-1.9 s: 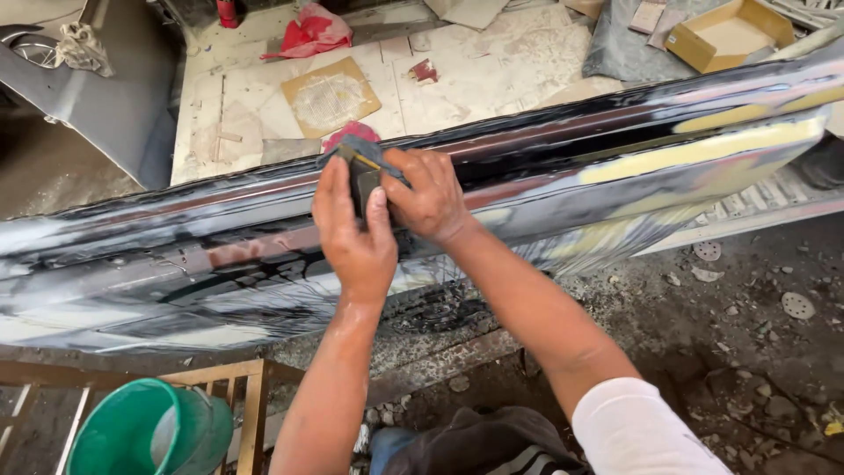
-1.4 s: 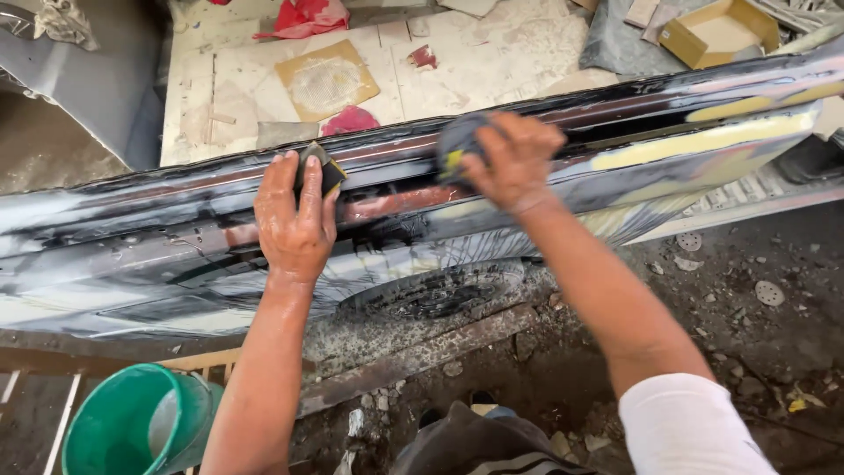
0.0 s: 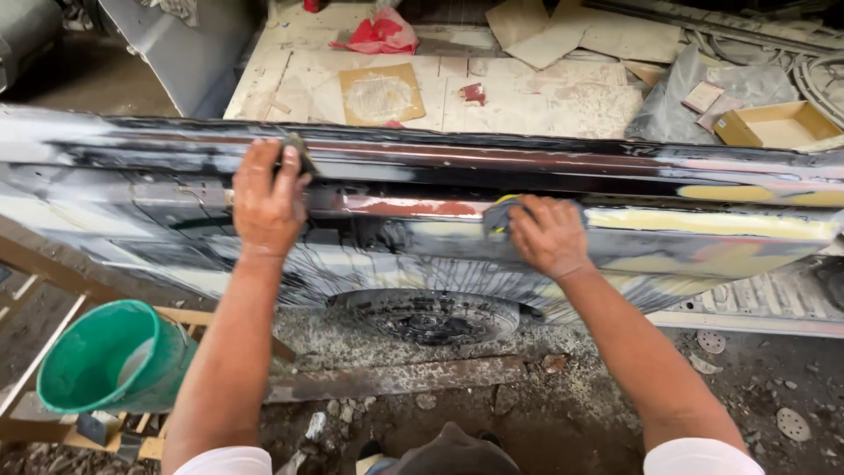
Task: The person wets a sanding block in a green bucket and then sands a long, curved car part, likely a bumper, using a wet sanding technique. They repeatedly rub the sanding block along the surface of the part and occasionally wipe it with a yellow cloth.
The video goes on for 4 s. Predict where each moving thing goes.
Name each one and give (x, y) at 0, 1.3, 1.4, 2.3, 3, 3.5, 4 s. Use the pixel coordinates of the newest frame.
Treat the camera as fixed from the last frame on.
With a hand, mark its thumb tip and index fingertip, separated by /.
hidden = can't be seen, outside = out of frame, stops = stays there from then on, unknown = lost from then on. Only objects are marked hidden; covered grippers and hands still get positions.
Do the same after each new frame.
dark sanding block: (298, 158) (250, 155) (249, 153) (267, 156) (296, 168) (466, 173) (661, 179)
yellow and grey cloth: (504, 216) (320, 203) (278, 201) (346, 204) (514, 207) (533, 217) hidden
left hand: (302, 175)/(292, 147) (250, 181)/(246, 154) (252, 175)/(244, 146) (278, 179)/(260, 153) (299, 185)/(288, 160) (443, 190)/(462, 169) (623, 211)/(657, 182)
right hand: (514, 224)/(514, 209) (346, 219)/(331, 198) (289, 216)/(277, 200) (345, 202)/(368, 192) (517, 208)/(540, 198) (557, 216)/(557, 206) (580, 228)/(589, 216)

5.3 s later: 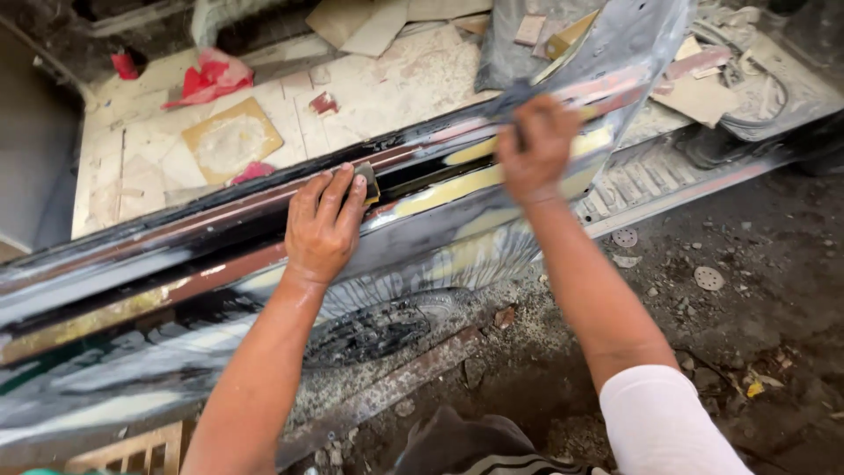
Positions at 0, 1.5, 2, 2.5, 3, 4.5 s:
dark sanding block: (365, 183) (434, 175) (466, 201) (484, 215) (477, 219) (501, 163)
yellow and grey cloth: (514, 106) (625, 89) (522, 229) (514, 255) (470, 271) (429, 174)
left hand: (354, 200)/(358, 179) (431, 193)/(431, 172) (475, 214)/(463, 194) (495, 232)/(481, 205) (478, 264)/(479, 253) (434, 200)/(433, 191)
right hand: (507, 132)/(512, 116) (628, 81)/(636, 69) (518, 192)/(512, 175) (486, 229)/(471, 196) (470, 225)/(473, 201) (494, 177)/(501, 165)

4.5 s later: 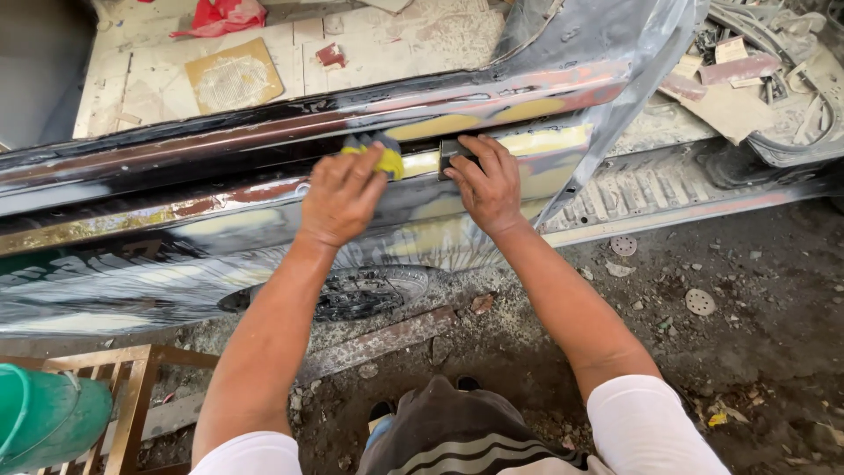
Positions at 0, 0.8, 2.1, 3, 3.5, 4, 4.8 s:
dark sanding block: (456, 157) (389, 181) (517, 180) (425, 184) (529, 153) (540, 165) (548, 155)
yellow and grey cloth: (376, 156) (340, 188) (446, 189) (293, 197) (277, 190) (493, 109) (381, 119)
left hand: (378, 184)/(377, 174) (344, 200)/(338, 190) (451, 204)/(443, 190) (308, 194)/(287, 194) (290, 188)/(268, 188) (492, 129)/(491, 117) (386, 138)/(377, 126)
right hand: (448, 172)/(455, 159) (391, 206)/(391, 186) (510, 188)/(506, 189) (425, 202)/(418, 188) (515, 174)/(519, 157) (526, 184)/(538, 167) (527, 173)/(544, 156)

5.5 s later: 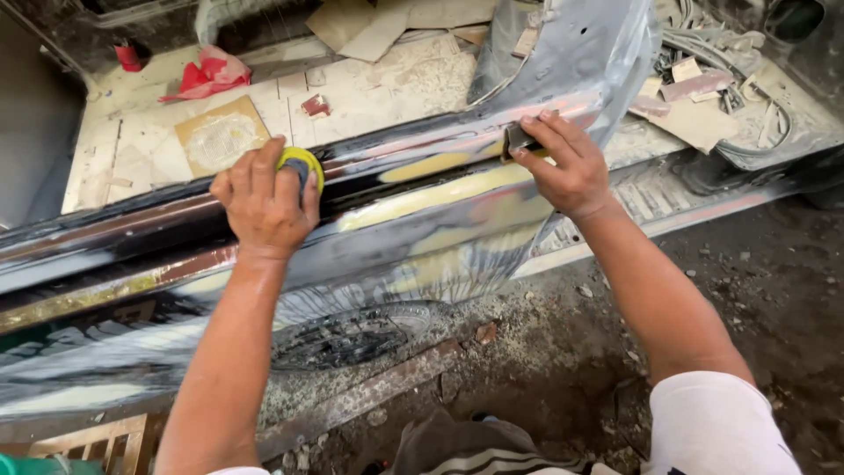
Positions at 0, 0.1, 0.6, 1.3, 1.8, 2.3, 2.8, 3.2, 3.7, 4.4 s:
dark sanding block: (522, 140) (537, 142) (548, 121) (337, 177) (380, 177) (350, 177) (291, 202) (148, 225) (317, 177) (547, 123)
yellow and grey cloth: (301, 169) (327, 165) (384, 146) (291, 171) (257, 186) (125, 198) outside (27, 203) (146, 188) (485, 129)
left hand: (311, 174)/(293, 172) (340, 165)/(321, 161) (401, 151)/(385, 146) (306, 176)/(286, 170) (273, 186)/(250, 182) (114, 190)/(95, 188) outside (21, 195)/(7, 200) (190, 196)/(161, 189) (496, 155)/(503, 138)
right hand: (527, 158)/(514, 153) (538, 158)/(530, 155) (546, 137)/(543, 128) (373, 199)/(353, 193) (391, 191)/(380, 186) (362, 190)/(350, 186) (302, 217)/(280, 216) (176, 240)/(147, 231) (333, 194)/(313, 188) (532, 149)/(540, 135)

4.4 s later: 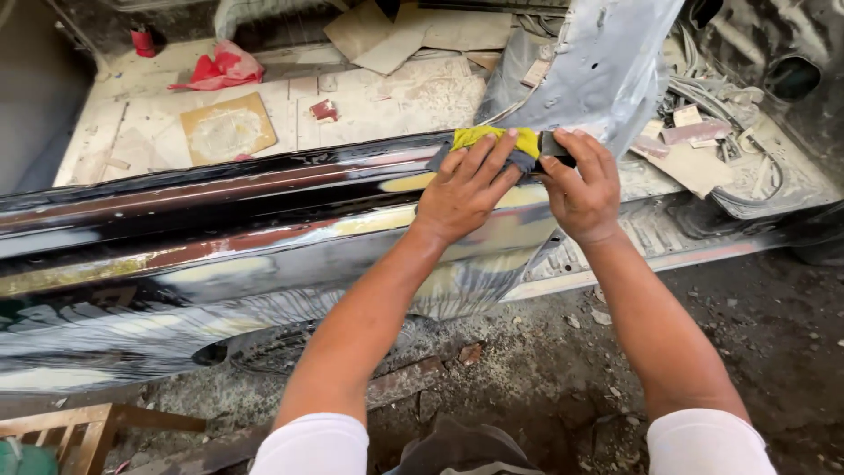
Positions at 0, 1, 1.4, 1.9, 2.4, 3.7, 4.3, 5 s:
dark sanding block: (555, 149) (560, 141) (392, 172) (549, 173) (536, 198) (606, 213) (402, 222) (376, 220)
yellow and grey cloth: (493, 148) (236, 187) (241, 186) (461, 209) (279, 235) (545, 193) (243, 236) (235, 235)
left hand: (502, 174)/(510, 159) (275, 196)/(261, 183) (283, 198)/(261, 186) (482, 235)/(484, 210) (308, 264)/(298, 253) (516, 221)/(542, 207) (276, 248)/(258, 237) (277, 239)/(251, 229)
right hand: (538, 173)/(547, 160) (550, 166)/(555, 146) (407, 189)/(391, 182) (534, 190)/(547, 176) (525, 211)/(539, 195) (592, 218)/(608, 207) (418, 236)/(397, 233) (387, 237)/(370, 228)

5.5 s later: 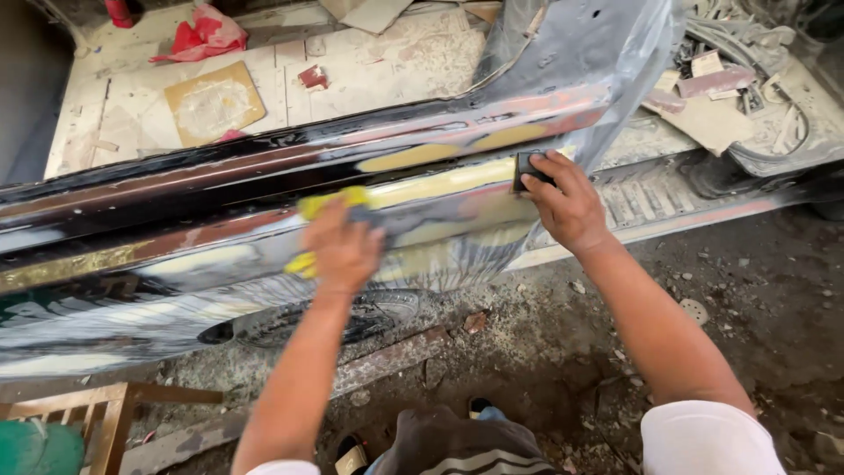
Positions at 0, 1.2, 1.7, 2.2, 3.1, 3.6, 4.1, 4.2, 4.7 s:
dark sanding block: (531, 172) (283, 243) (211, 252) (149, 259) (361, 219) (213, 247) outside (55, 279) outside
yellow and grey cloth: (338, 222) (78, 282) outside (76, 266) (141, 261) (29, 282) outside outside outside
left hand: (378, 233)/(362, 221) (107, 281)/(83, 273) (23, 295)/(6, 290) (111, 270)/(100, 263) (181, 267)/(169, 262) (66, 284)/(46, 276) outside outside outside
right hand: (527, 196)/(525, 182) (298, 264)/(275, 248) (232, 266)/(210, 258) (181, 275)/(144, 267) (360, 241)/(348, 225) (237, 258)/(206, 249) (35, 303)/outside (71, 291)/(49, 281) (20, 301)/outside

